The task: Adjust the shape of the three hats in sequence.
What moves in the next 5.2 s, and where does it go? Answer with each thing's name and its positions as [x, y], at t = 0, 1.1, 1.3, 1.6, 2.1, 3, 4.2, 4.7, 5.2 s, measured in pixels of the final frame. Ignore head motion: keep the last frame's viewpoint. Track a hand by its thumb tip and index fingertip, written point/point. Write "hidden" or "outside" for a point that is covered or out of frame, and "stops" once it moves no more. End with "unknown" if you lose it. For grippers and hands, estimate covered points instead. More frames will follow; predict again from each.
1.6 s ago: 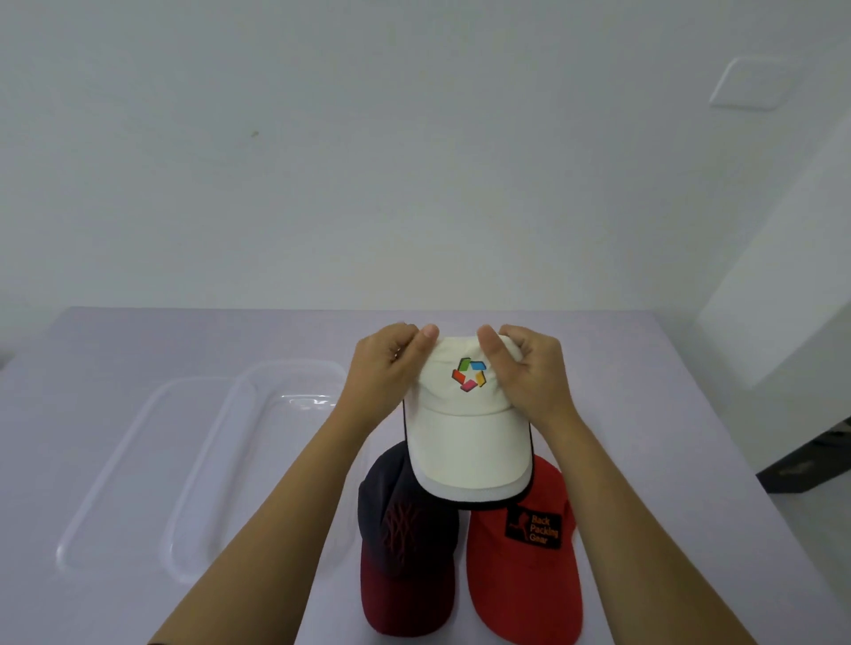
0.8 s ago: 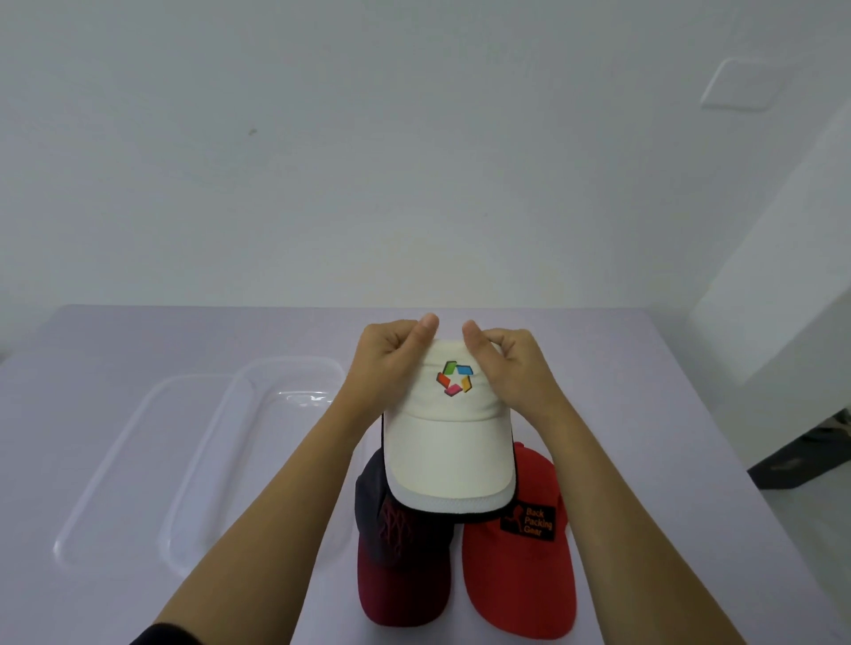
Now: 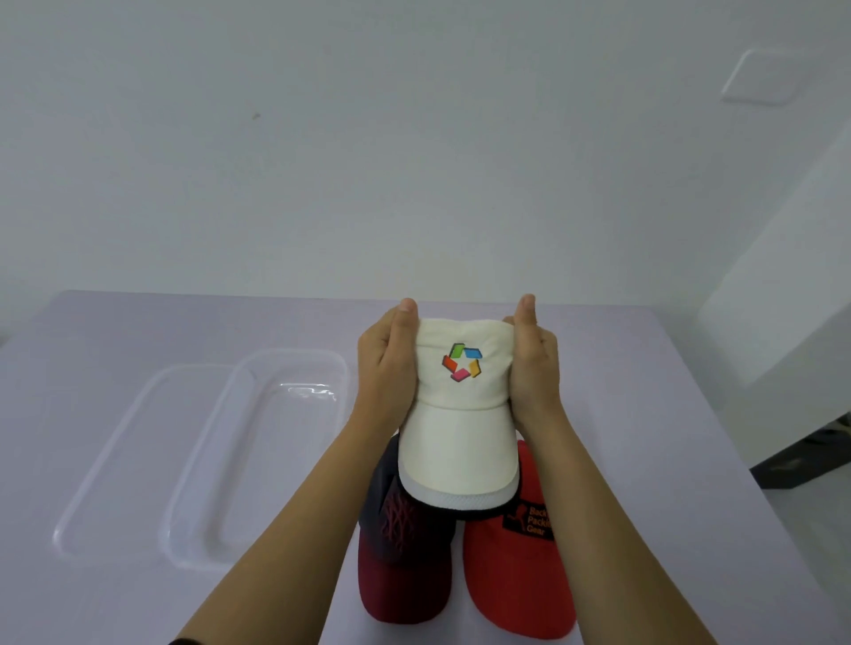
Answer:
white cap with colorful star logo: [460, 415] [438, 394] [444, 371] [425, 355] [425, 379] [425, 390] stops
red cap with black patch: [515, 545] [515, 545] [515, 545] [515, 545] [515, 545] [515, 545] [530, 538] [535, 542] [547, 561]
left hand: [407, 303]/[405, 352] [381, 304]/[389, 339] [379, 320]/[397, 326] [402, 349]/[413, 341] [407, 376]/[407, 379] [407, 384]/[411, 380] [495, 473]/[492, 477] [500, 458]/[504, 479] [509, 461]/[512, 485]
right hand: [522, 294]/[516, 354] [462, 388]/[436, 370] [470, 366]/[444, 350] [445, 348]/[435, 351] [435, 391]/[451, 373] [456, 390]/[465, 372] [580, 496]/[576, 505] [593, 497]/[585, 512] [592, 494]/[572, 512]

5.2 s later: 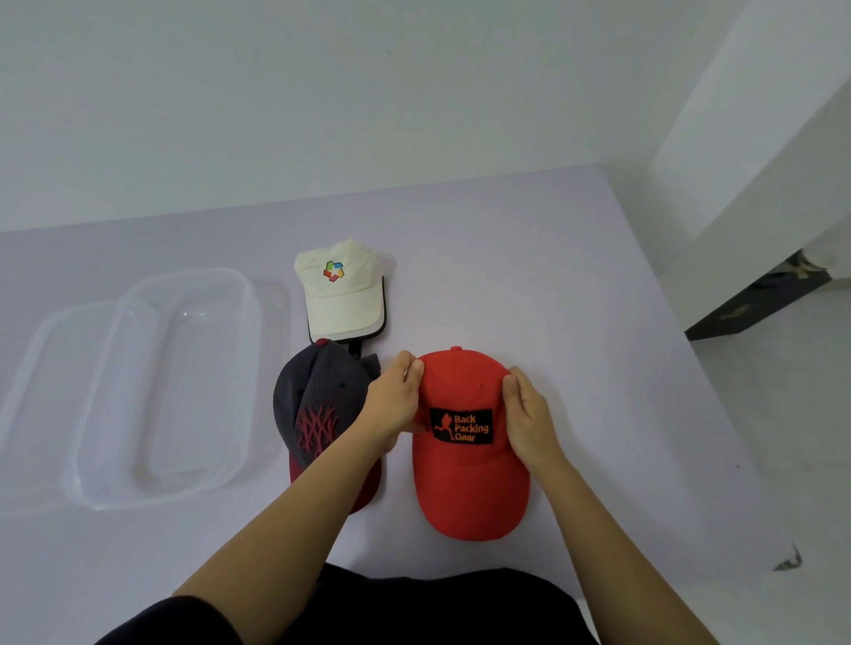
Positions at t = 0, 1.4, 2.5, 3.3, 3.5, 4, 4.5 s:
dark gray cap with maroon brim: [326, 423] [326, 423] [324, 431] [321, 436] [319, 439] [315, 424] [308, 436]
left hand: [418, 357]/[424, 379] [435, 377]/[447, 387] [288, 376]/[266, 376] [289, 379]/[302, 368] [301, 408]/[312, 369] [276, 355]/[304, 361] [260, 371]/[290, 383]
right hand: [506, 375]/[490, 394] [485, 377]/[464, 385] [335, 380]/[361, 351] [315, 397]/[310, 361] [312, 395]/[297, 353] [308, 370]/[311, 363] [330, 371]/[317, 364]

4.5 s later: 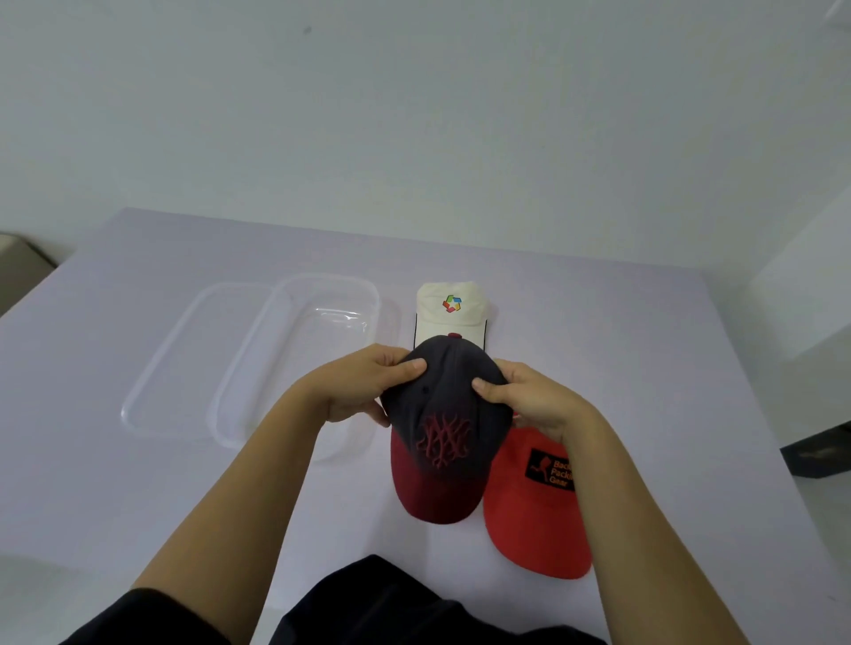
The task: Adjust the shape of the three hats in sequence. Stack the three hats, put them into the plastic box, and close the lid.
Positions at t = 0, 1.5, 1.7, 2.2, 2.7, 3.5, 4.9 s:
red cap with black patch: [537, 489] [537, 489] [537, 489] [537, 489] [545, 482] [406, 406] [241, 206]
dark gray cap with maroon brim: [444, 428] [286, 379] [291, 384] [305, 389] [305, 389] [305, 389] [289, 379]
left hand: [425, 361]/[437, 379] [296, 346]/[300, 346] [301, 345]/[294, 331] [476, 386]/[466, 357] [551, 445]/[545, 424] [395, 368]/[408, 360] [228, 165]/[246, 187]
right hand: [469, 379]/[454, 372] [340, 417]/[339, 424] [337, 414]/[346, 416] [540, 429]/[585, 408] [550, 483]/[581, 450] [413, 381]/[416, 366] [281, 368]/[311, 353]

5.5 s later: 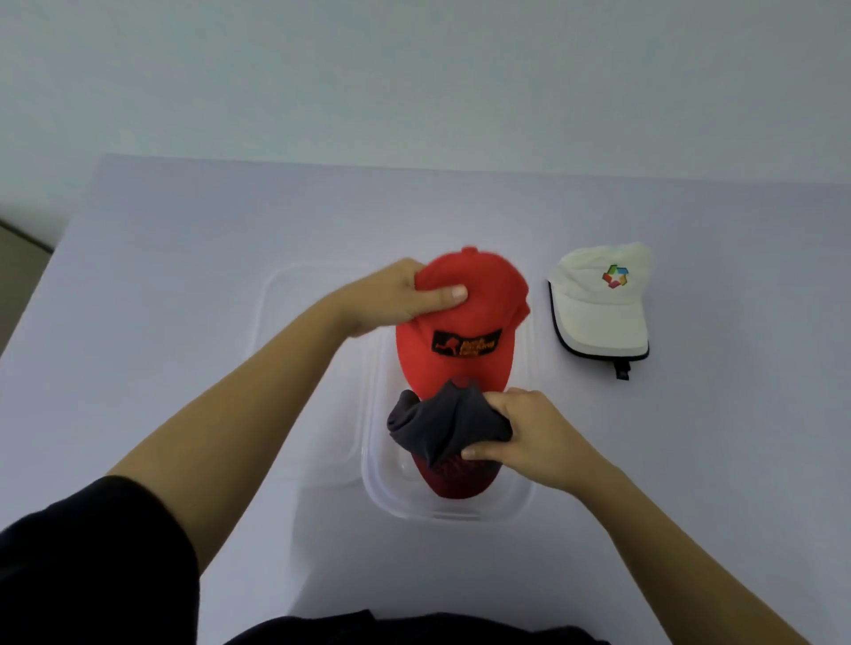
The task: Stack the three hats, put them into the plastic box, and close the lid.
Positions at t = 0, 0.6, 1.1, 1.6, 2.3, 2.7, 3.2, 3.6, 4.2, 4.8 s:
white cap with colorful star logo: [601, 302] [601, 302] [601, 302] [582, 333] [624, 304] [570, 205] [464, 319] [462, 302] [462, 302] [461, 290]
red cap with black patch: [461, 330] [464, 337] [472, 334] [476, 334] [482, 335] [489, 351] [486, 359] [481, 343] [468, 332] [467, 329]
left hand: [466, 301]/[465, 319] [466, 328]/[472, 346] [458, 377]/[478, 334] [461, 376]/[480, 333] [464, 378]/[482, 338] [463, 394]/[489, 360] [460, 405]/[484, 371] [468, 384]/[485, 334] [435, 318]/[427, 314] [494, 393]/[478, 347]
right hand: [462, 455]/[462, 429] [456, 413]/[461, 378] [576, 301]/[620, 273] [549, 363]/[638, 310] [641, 283]/[654, 269] [579, 192]/[624, 178] [472, 312]/[496, 300] [490, 301]/[483, 293] [501, 313]/[501, 297] [497, 279]/[494, 271]

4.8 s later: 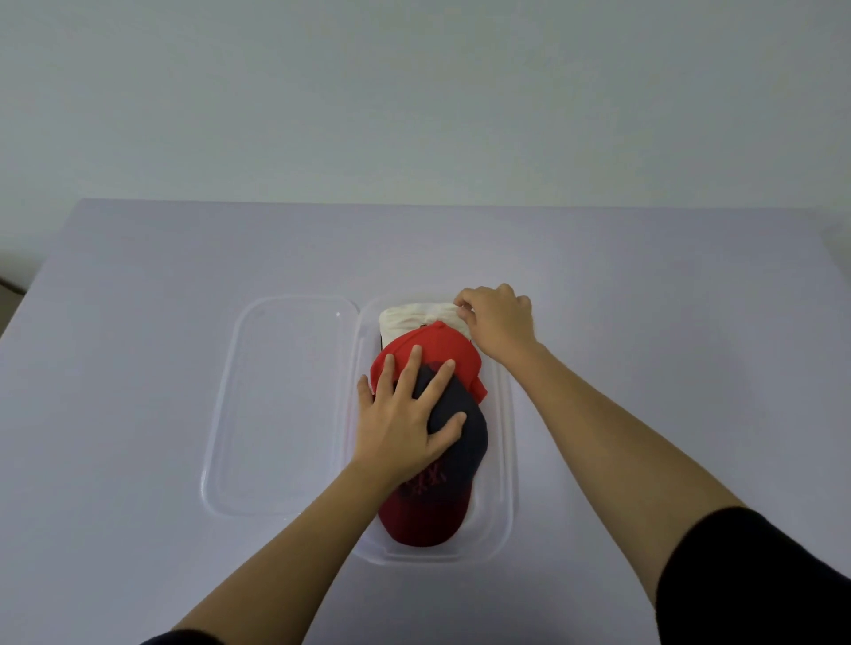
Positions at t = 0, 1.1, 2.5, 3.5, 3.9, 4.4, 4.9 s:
white cap with colorful star logo: [422, 317] [423, 319] [423, 319] [423, 319] [442, 289] [481, 192] [490, 180]
red cap with black patch: [432, 354] [425, 352] [425, 352] [425, 352] [442, 319] [481, 216] [489, 203]
dark gray cap with maroon brim: [429, 456] [425, 452] [425, 452] [425, 452] [440, 418] [481, 295] [488, 277]
clear plastic box: [432, 430] [432, 430] [432, 430] [432, 430] [444, 397] [485, 286] [490, 271]
clear plastic lid: [282, 406] [282, 406] [425, 429] [426, 428] [445, 390] [487, 268] [491, 252]
left hand: [459, 414]/[444, 371] [271, 404]/[210, 398] [364, 419]/[344, 378] [374, 420]/[346, 372] [391, 423]/[372, 406] [443, 292]/[437, 295] [446, 278]/[407, 259]
right hand: [460, 305]/[458, 298] [490, 431]/[515, 390] [485, 413]/[507, 382] [488, 412]/[526, 378] [492, 458]/[527, 416] [527, 316]/[553, 295] [536, 296]/[570, 268]

